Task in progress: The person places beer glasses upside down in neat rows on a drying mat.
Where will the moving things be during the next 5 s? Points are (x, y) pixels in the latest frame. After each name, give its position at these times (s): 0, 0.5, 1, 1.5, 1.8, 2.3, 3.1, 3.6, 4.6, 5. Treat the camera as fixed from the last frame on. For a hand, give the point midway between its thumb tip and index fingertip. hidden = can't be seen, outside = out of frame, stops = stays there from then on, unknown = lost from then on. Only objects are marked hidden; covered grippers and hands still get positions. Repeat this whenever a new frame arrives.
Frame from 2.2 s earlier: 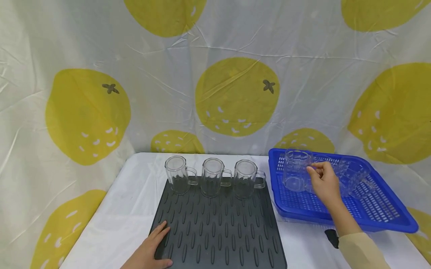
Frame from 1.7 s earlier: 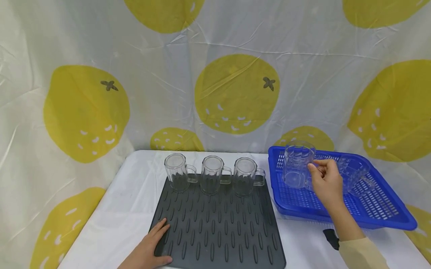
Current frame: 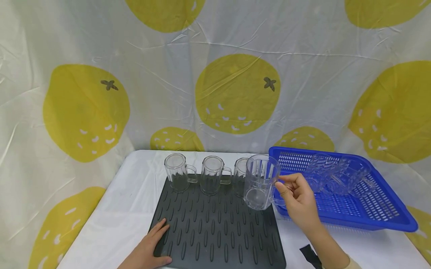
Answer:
clear beer glass with handle: (261, 182) (247, 189) (237, 193) (232, 198) (230, 200) (229, 202) (228, 204) (224, 210) (221, 228) (219, 229)
right hand: (285, 184) (271, 189) (261, 193) (255, 197) (254, 198) (252, 201) (250, 205) (248, 212) (244, 229) (244, 218)

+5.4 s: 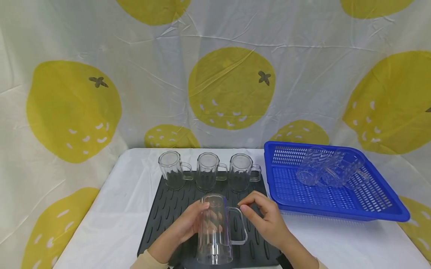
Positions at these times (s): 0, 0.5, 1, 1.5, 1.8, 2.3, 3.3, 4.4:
clear beer glass with handle: (215, 229) (211, 232) (212, 226) (213, 224) (212, 223) (209, 222) (181, 215) (161, 213)
left hand: (217, 206) (211, 208) (212, 215) (213, 215) (213, 215) (210, 214) (181, 206) (160, 206)
right hand: (246, 208) (245, 206) (236, 209) (233, 213) (232, 214) (229, 214) (198, 209) (176, 208)

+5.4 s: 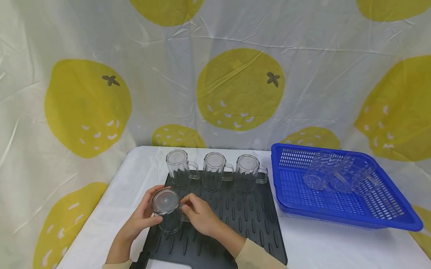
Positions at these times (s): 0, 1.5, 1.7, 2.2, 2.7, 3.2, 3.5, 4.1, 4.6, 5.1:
left hand: (166, 202) (168, 229) (170, 230) stops
right hand: (185, 206) (249, 176) (262, 170) (292, 162) (311, 162) (327, 163) (336, 165) (352, 169) (349, 172) (345, 174)

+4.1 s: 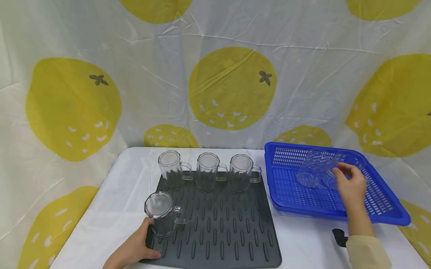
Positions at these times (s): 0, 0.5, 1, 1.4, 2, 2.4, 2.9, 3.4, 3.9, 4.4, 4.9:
clear beer glass with handle: (312, 169) (312, 169) (312, 169) (312, 169) (312, 169) (314, 171) (319, 177) (323, 173) (327, 170) (326, 164) (323, 161)
right hand: (344, 166) (340, 169) (337, 172) (335, 173) (330, 177) (333, 175) (340, 173) (346, 172) (350, 170) (351, 165) (348, 164)

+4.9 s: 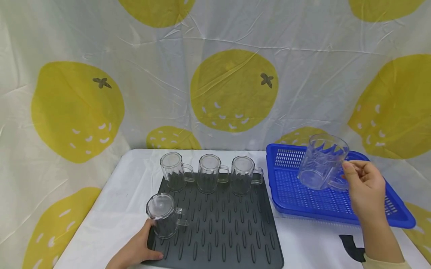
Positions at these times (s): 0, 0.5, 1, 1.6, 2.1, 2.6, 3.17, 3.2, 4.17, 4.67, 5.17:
clear beer glass with handle: (322, 162) (308, 166) (295, 171) (280, 173) (266, 178) (252, 185) (236, 191) (236, 192) (226, 198) (227, 197) (229, 197)
left hand: (165, 239) (165, 239) (165, 239) (165, 237) (165, 237) (165, 238) (165, 239) (165, 239) (158, 238) (193, 243) (217, 220)
right hand: (350, 166) (337, 169) (323, 173) (308, 174) (294, 179) (279, 188) (262, 192) (261, 192) (251, 198) stops

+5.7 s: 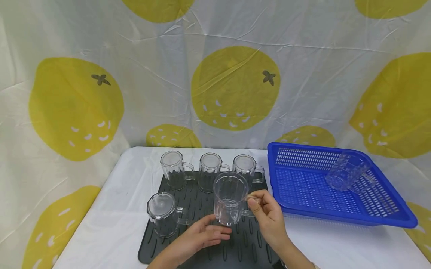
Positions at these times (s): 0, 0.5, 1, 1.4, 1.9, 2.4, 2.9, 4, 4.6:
clear beer glass with handle: (230, 199) (222, 207) (218, 215) (216, 225) (219, 227) (214, 215) (214, 212) (213, 215) (212, 217)
left hand: (223, 223) (215, 203) (215, 193) (218, 195) (222, 198) (221, 197) (221, 200) stops
right hand: (254, 200) (247, 211) (242, 231) (239, 244) (242, 243) (244, 213) (238, 202) (236, 210) (235, 216)

